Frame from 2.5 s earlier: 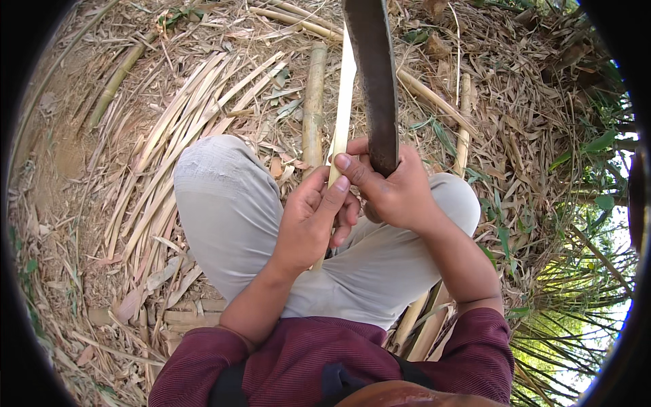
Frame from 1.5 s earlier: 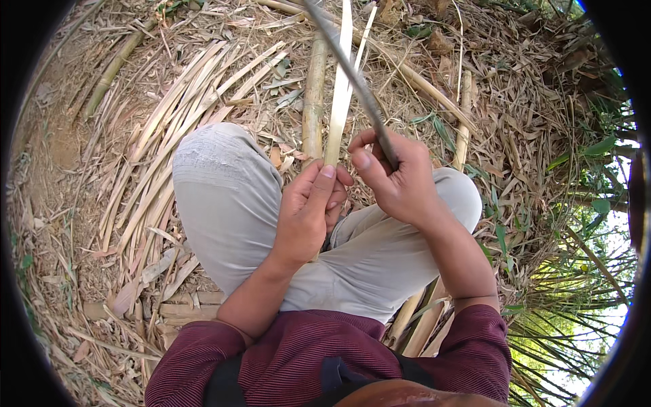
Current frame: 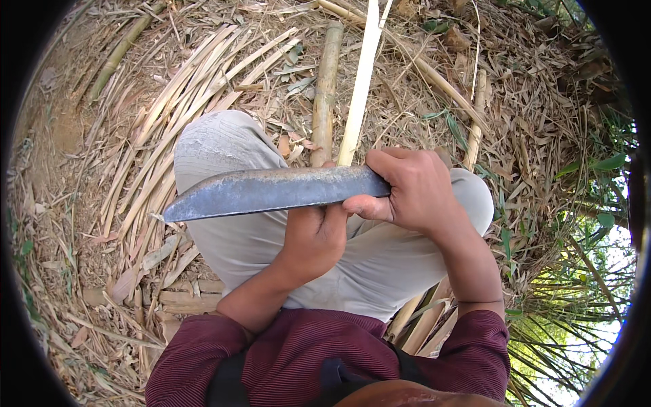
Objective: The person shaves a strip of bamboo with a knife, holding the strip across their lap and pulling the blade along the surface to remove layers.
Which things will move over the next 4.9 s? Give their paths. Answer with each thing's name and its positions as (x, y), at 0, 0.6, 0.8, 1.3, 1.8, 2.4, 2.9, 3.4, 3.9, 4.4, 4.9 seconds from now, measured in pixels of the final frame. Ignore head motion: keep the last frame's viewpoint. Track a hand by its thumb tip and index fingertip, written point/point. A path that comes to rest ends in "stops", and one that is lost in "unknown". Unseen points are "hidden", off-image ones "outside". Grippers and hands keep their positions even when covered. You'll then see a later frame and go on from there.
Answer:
machete with wooden handle: (310, 187) (328, 175) (421, 45) (398, 66) (447, 69) (446, 81) (510, 109) (527, 92) (546, 104) (589, 96) (604, 96)
long pale bamboo strip: (348, 148) (348, 139) (357, 186) (365, 160) (370, 155) (381, 163) (409, 194) (446, 164) (433, 109) (482, 102) (490, 88)
left hand: (338, 188)/(345, 173) (346, 181)/(352, 196) (340, 199)/(344, 221) (351, 176)/(362, 213) (357, 173)/(364, 210) (371, 187)/(379, 209) (381, 222)/(371, 244) (425, 178)/(409, 189) (414, 137)/(397, 169) (447, 101)/(437, 103) (444, 108)/(423, 135)
right hand: (340, 214)/(385, 181) (355, 190)/(403, 163) (439, 91)/(451, 130) (365, 129)/(384, 148) (387, 119)/(390, 123) (408, 114)/(404, 124) (503, 82)/(474, 75) (494, 96)/(482, 110) (543, 78)/(510, 71) (562, 74)/(543, 73) unknown

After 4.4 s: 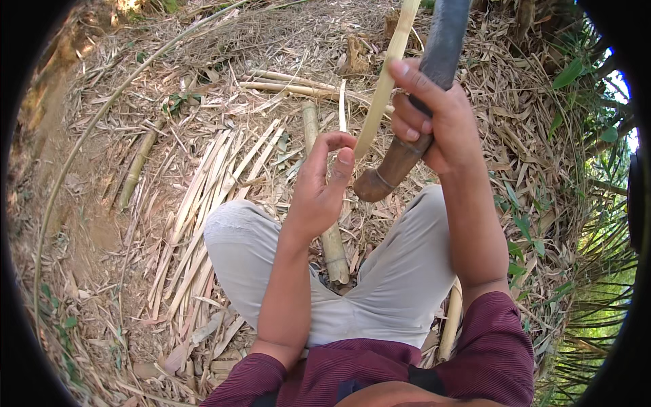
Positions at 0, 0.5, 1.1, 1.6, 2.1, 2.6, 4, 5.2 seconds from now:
machete with wooden handle: (440, 56) (468, 35) (283, 163) (326, 161) (327, 197) (375, 99) (337, 220) (330, 218)
long pale bamboo strip: (368, 130) (371, 117) (322, 139) (362, 139) (354, 160) (360, 176) (355, 180) (351, 180)
left hand: (345, 144)/(356, 146) (353, 148)/(358, 173) (319, 169)/(335, 194) (349, 181)/(366, 189) (349, 201)/(352, 202) (351, 199)/(358, 210) (351, 225)/(353, 218) (346, 216)/(345, 212)
right hand: (400, 66)/(397, 77) (445, 15)/(430, 21) (315, 185)/(353, 173) (348, 194)/(387, 176) (347, 213)/(381, 179) (380, 149)/(407, 158) (352, 230)/(380, 197) (345, 227)/(377, 196)

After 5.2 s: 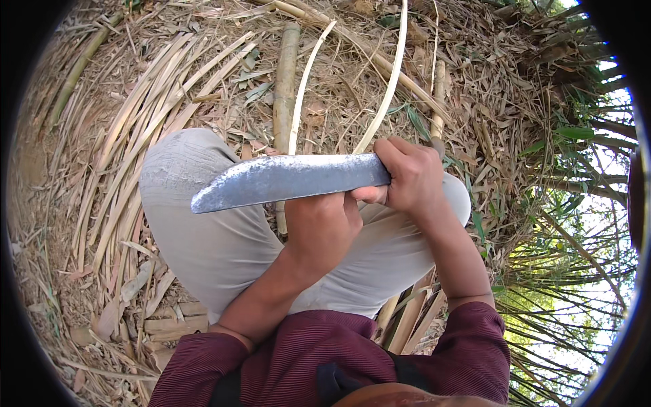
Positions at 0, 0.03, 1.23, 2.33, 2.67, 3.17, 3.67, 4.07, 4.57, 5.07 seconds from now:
machete with wooden handle: (320, 175) (322, 172) (328, 156) (487, 57) (434, 46) (308, 78) (288, 31) (368, 34) (462, 43) (370, 57)
long pale bamboo strip: (367, 137) (367, 135) (357, 124) (345, 155) (293, 125) hidden hidden hidden hidden (294, 49)
left hand: (347, 181)/(349, 176) (348, 181)/(349, 178) (340, 176)/(344, 174) (334, 196)/(332, 208) (297, 176)/(317, 188) outside/(263, 113) unknown
right hand: (343, 195)/(384, 164) (352, 180)/(392, 158) (348, 182)/(391, 151) (483, 76)/(458, 110) (420, 79)/(414, 109) (321, 121)/(325, 78) (304, 80)/(316, 60) (369, 67)/(366, 81) (450, 75)/(432, 82) (377, 132)/(379, 120)

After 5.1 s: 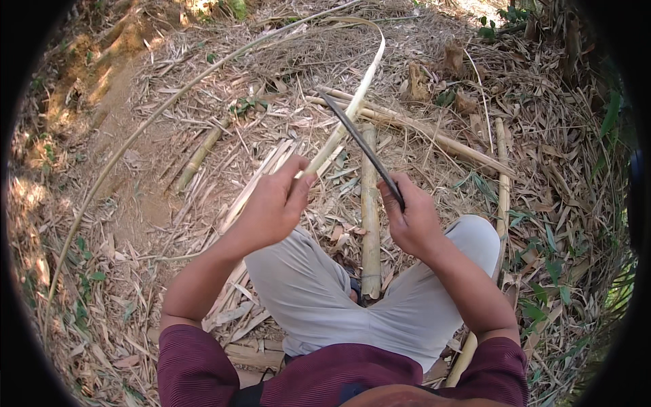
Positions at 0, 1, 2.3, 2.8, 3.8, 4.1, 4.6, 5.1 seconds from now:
machete with wooden handle: (366, 150) (334, 261) (335, 263) (367, 192) (383, 180) (393, 159) (507, 70) (403, 110)
long pale bamboo strip: (320, 158) (370, 235) (363, 234) (360, 222) (366, 217) (359, 212) (342, 237) (354, 202)
left hand: (308, 178)/(307, 175) (353, 266)/(358, 255) (346, 269)/(350, 255) (352, 236)/(359, 251) (359, 242)/(357, 250) (353, 236)/(349, 250) (335, 261)/(333, 277) (342, 224)/(339, 245)
right hand: (380, 192)/(387, 185) (346, 274)/(383, 249) (346, 279)/(388, 251) (378, 225)/(419, 211) (398, 193)/(425, 166) (407, 169)/(436, 152) (494, 96)/(505, 123) (382, 129)/(380, 150)

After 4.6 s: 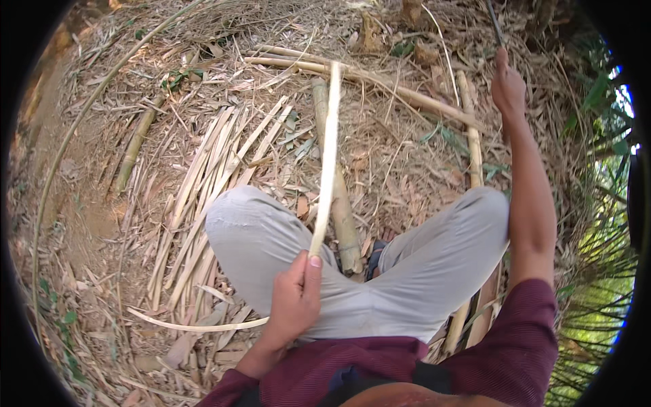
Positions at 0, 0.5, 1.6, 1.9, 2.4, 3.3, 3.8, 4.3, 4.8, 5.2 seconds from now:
machete with wooden handle: (495, 25) (394, 56) (446, 55) (351, 57) (313, 174) (315, 199) (326, 185) (312, 186) (328, 191) (475, 48)
long pale bamboo strip: (321, 224) (337, 182) (327, 170) (322, 136) (341, 131) (350, 151) (353, 138) (343, 142) (351, 144) (341, 159)
left hand: (319, 256)/(320, 275) (325, 212)/(323, 238) (297, 211)/(297, 219) (315, 169)/(311, 186) (332, 183)/(336, 180) (346, 197)/(345, 185) (346, 186)/(346, 184) (344, 190)/(342, 192) (341, 194)/(342, 196) (343, 192)/(341, 207)
right hand: (480, 50)/(487, 77) (369, 81)/(360, 108) (410, 56)/(419, 80) (377, 104)/(392, 128) (344, 194)/(385, 155) (343, 222)/(380, 173) (351, 195)/(397, 148) (347, 210)/(387, 168) (353, 208)/(396, 160) (480, 80)/(454, 120)

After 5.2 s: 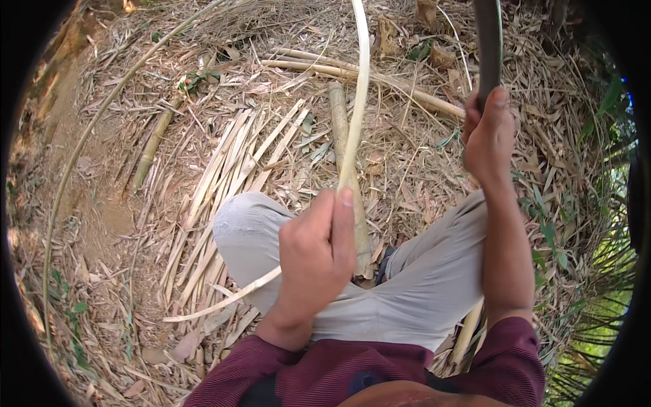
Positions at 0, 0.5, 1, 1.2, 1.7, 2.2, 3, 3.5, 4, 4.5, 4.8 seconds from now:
machete with wooden handle: (489, 51) (442, 91) (498, 79) (374, 82) (343, 146) (372, 82) (346, 174) (331, 194) (364, 165) (462, 75) (468, 77)
long pale bamboo strip: (348, 168) (370, 162) (383, 126) (414, 96) (394, 109) (387, 126) (387, 130) (378, 147) (398, 123) (389, 168) (361, 187)
left hand: (348, 202)/(346, 217) (357, 176)/(360, 194) (361, 143)/(351, 177) (371, 132)/(365, 169) (376, 140)/(385, 142) (375, 149)/(369, 186) (364, 164)/(365, 193) (357, 176)/(359, 202) (366, 177)/(364, 221) (365, 188)/(366, 226) (359, 207)/(344, 206)
right hand: (495, 85)/(469, 128) (386, 140)/(382, 146) (439, 100)/(411, 111) (402, 145)/(409, 136) (375, 159)/(427, 144) (428, 95)/(459, 107) (379, 176)/(426, 149) (367, 194)/(412, 172) (426, 140)/(455, 130) (432, 121)/(418, 143) (400, 112)/(394, 135)

